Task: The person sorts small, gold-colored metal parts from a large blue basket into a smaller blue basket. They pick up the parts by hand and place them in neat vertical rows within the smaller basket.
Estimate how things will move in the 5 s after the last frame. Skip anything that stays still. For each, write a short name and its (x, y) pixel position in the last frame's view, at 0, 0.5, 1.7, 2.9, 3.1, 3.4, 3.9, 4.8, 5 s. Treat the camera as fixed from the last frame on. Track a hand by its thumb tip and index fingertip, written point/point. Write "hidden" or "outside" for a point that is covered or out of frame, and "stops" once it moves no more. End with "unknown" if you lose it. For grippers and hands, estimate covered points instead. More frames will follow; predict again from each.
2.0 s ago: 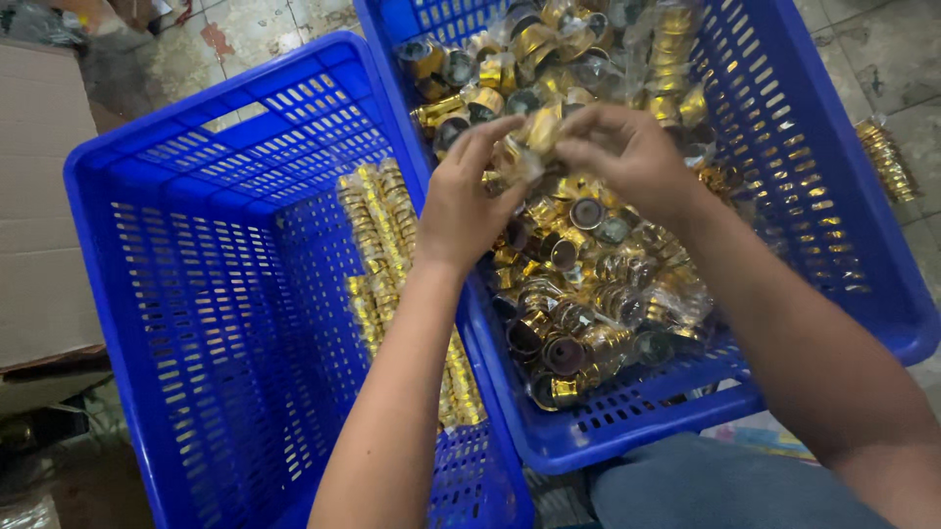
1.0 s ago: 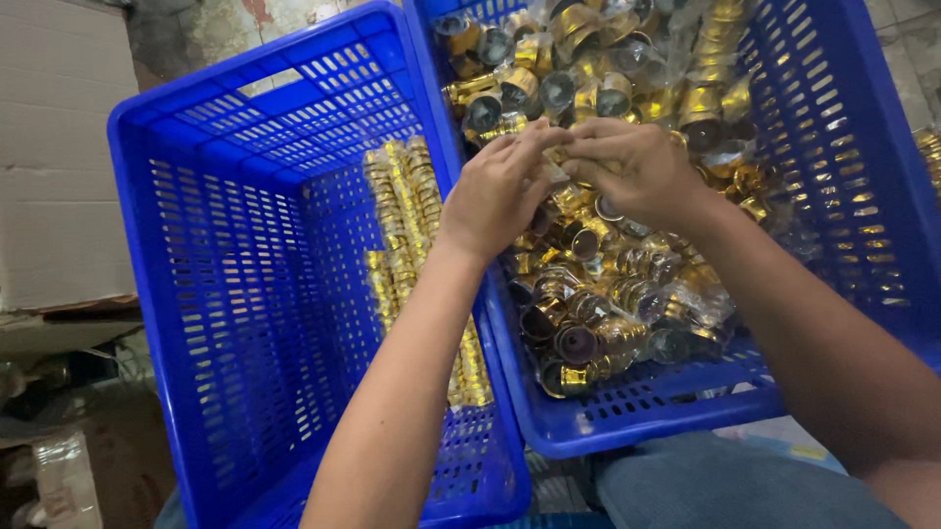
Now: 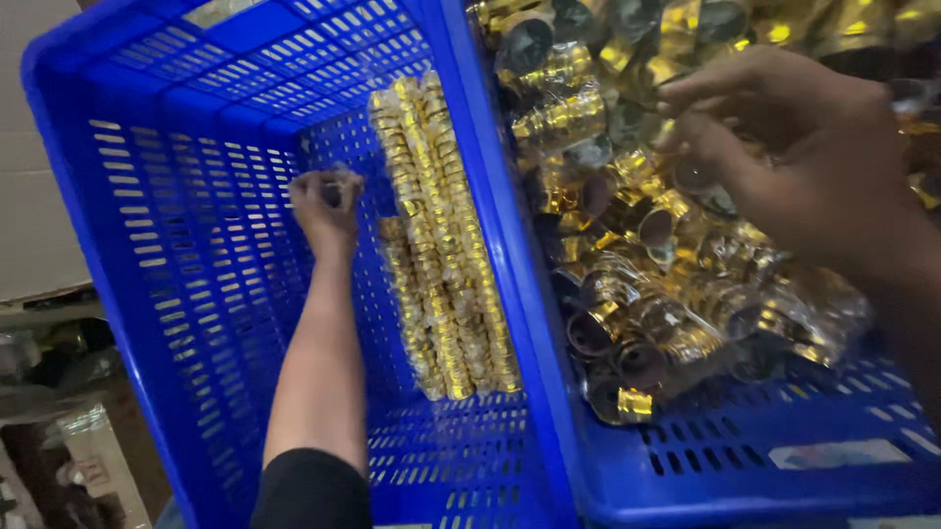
stack of plastic-wrapped gold caps: (332, 191) (372, 218) (381, 211) (384, 220) stops
stack of plastic-wrapped gold caps: hidden hidden hidden (652, 94) (589, 133) (574, 119) (579, 122) (616, 145) (405, 123)
left hand: (354, 180)/(338, 181) (386, 214)/(382, 214) (393, 210)/(385, 211) (651, 191)/(610, 59) (636, 156)/(626, 93) (607, 150)/(603, 72) (601, 160)/(610, 84) (634, 184)/(660, 141) (458, 138)/(380, 123)
right hand: (678, 122)/(671, 94) (667, 125)/(654, 107) (669, 162)/(637, 121) (666, 139)/(679, 132) (651, 143)/(622, 131) (663, 158)/(654, 97) (657, 113)/(643, 93) (649, 127)/(634, 99) (726, 93)/(684, 39)

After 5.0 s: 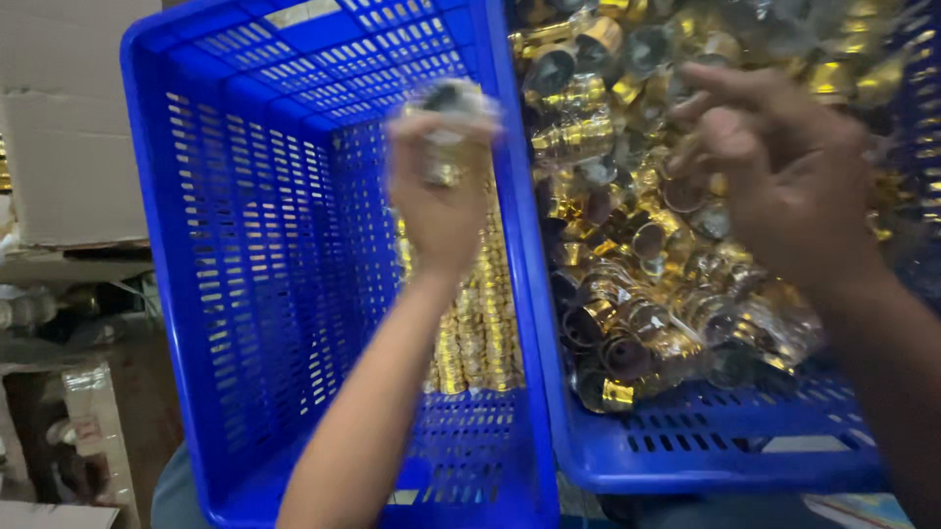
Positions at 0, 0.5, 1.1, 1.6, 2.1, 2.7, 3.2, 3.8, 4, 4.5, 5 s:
stack of plastic-wrapped gold caps: (448, 125) (381, 179) (403, 201) stops
left hand: (493, 139)/(435, 118) (394, 173)/(379, 173) (393, 199)/(397, 199) (398, 189)/(398, 177) (376, 262)/(377, 244) (384, 266)/(384, 266) (396, 193)/(391, 188) (401, 195)/(397, 185) (398, 193)/(395, 179) (557, 174)/(550, 108) (648, 170)/(643, 164)
right hand: (710, 120)/(681, 78) (655, 166)/(635, 155) (646, 179)/(625, 167) (637, 182)/(618, 168) (633, 181)/(610, 174) (623, 197)/(605, 187) (625, 198)/(609, 182) (620, 208)/(601, 194) (680, 148)/(662, 142) (700, 168)/(684, 144) (682, 183)/(687, 165)

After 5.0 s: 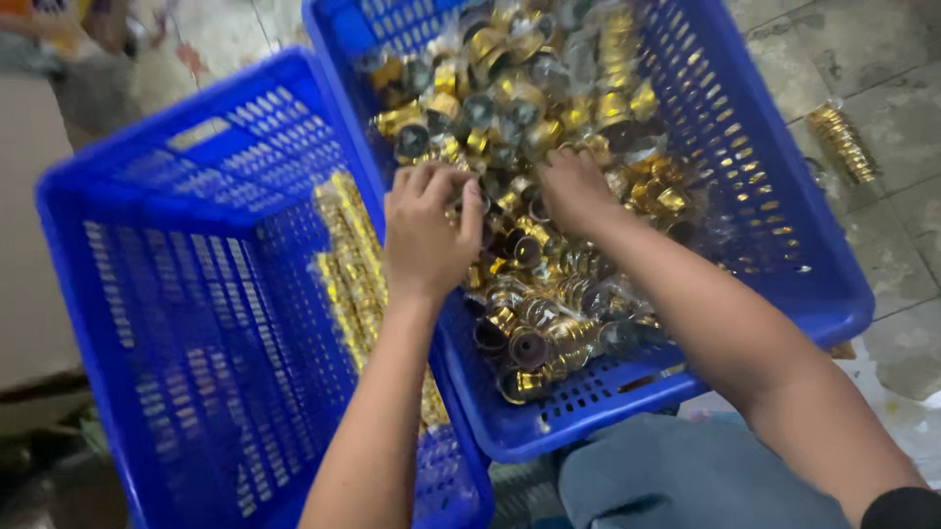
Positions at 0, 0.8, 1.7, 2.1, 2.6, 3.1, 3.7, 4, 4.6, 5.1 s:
stack of plastic-wrapped gold caps: hidden (446, 170) (464, 172) (462, 176) (459, 184) (461, 183) (456, 184) (452, 201) (290, 245) (311, 246)
left hand: (473, 190)/(471, 187) (461, 187)/(440, 144) (481, 200)/(444, 132) (472, 209)/(438, 144) (473, 205)/(437, 147) (469, 207)/(444, 149) (459, 212)/(448, 143) (460, 210)/(454, 171) (297, 233)/(281, 235) (315, 234)/(306, 230)
right hand: (545, 197)/(545, 183) (545, 175)/(526, 134) (470, 177)/(463, 169) (464, 186)/(456, 178) (458, 196)/(455, 191) (464, 193)/(455, 195) (471, 201)/(461, 201) (464, 216)/(457, 197) (480, 227)/(458, 206) (486, 229)/(462, 208)

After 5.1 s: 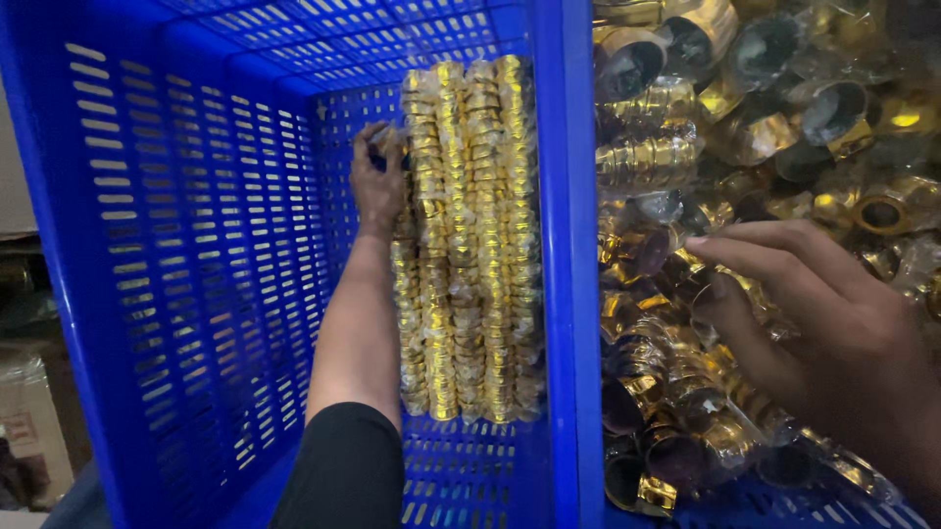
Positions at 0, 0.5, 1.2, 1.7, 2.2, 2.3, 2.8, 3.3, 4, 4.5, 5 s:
stack of plastic-wrapped gold caps: (385, 148) (394, 161) hidden hidden (398, 168) stops
stack of plastic-wrapped gold caps: hidden hidden hidden hidden hidden hidden hidden (710, 205) (724, 176) (714, 189) (332, 85)
left hand: (397, 139)/(385, 129) (387, 147)/(397, 150) (390, 148)/(390, 148) (597, 206)/(580, 150) (696, 210)/(684, 202) (681, 216)/(667, 206) (706, 217)/(684, 196) (776, 258)/(786, 169) (731, 244)/(741, 142) (738, 257)/(800, 178) (361, 73)/(330, 78)
right hand: (712, 287)/(695, 244) (731, 266)/(707, 231) outside outside/(926, 178) (825, 231)/(821, 234) (812, 224)/(817, 227) (809, 195)/(815, 177) (813, 177)/(813, 152) (799, 250)/(811, 194) (762, 243)/(781, 202) outside

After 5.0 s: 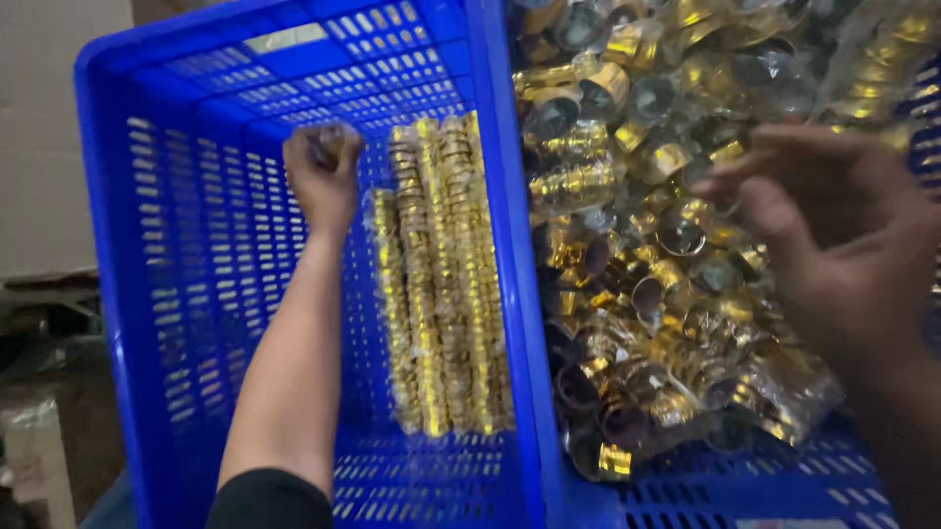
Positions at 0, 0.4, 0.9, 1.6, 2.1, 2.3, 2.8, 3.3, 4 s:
stack of plastic-wrapped gold caps: (329, 145) (364, 177) (376, 194) stops
left hand: (353, 134)/(328, 140) (382, 167)/(368, 164) (386, 182)/(387, 186) (370, 164)/(345, 145) (660, 197)/(664, 155) (653, 202)/(636, 179) (660, 209)/(677, 127) (641, 206)/(662, 141) (625, 213)/(685, 126)
right hand: (750, 182)/(756, 145) (687, 212)/(693, 169) (712, 193)/(707, 158) (718, 225)/(702, 181) (711, 200)/(711, 184) (701, 196)/(712, 178) (678, 185)/(670, 186) (653, 185)/(660, 147) (658, 193)/(668, 129)

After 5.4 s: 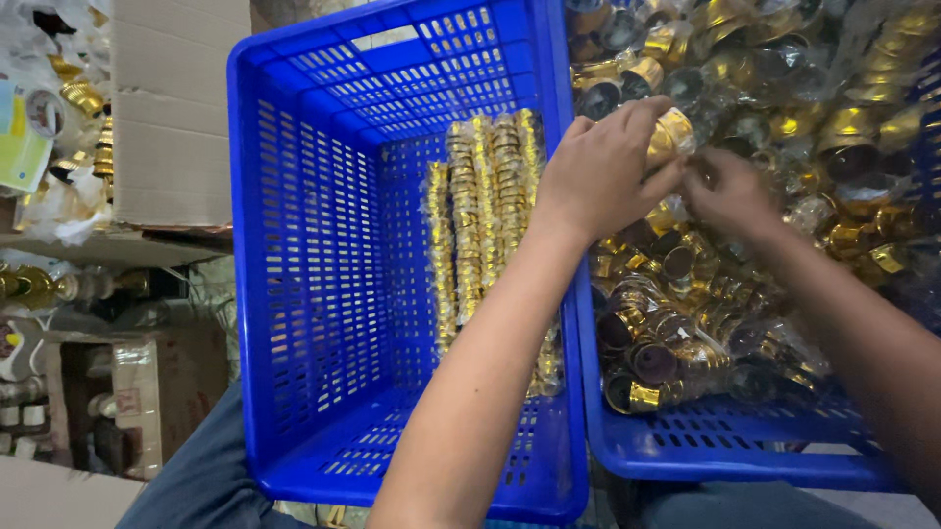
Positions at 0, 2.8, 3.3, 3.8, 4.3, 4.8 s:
stack of plastic-wrapped gold caps: (666, 137) (440, 141) (438, 146) (454, 135) (477, 118) (477, 118)
left hand: (676, 161)/(664, 105) (435, 146)/(434, 131) (438, 147)/(442, 147) (437, 153)/(436, 145) (448, 136)/(438, 118) (716, 145)/(736, 76)

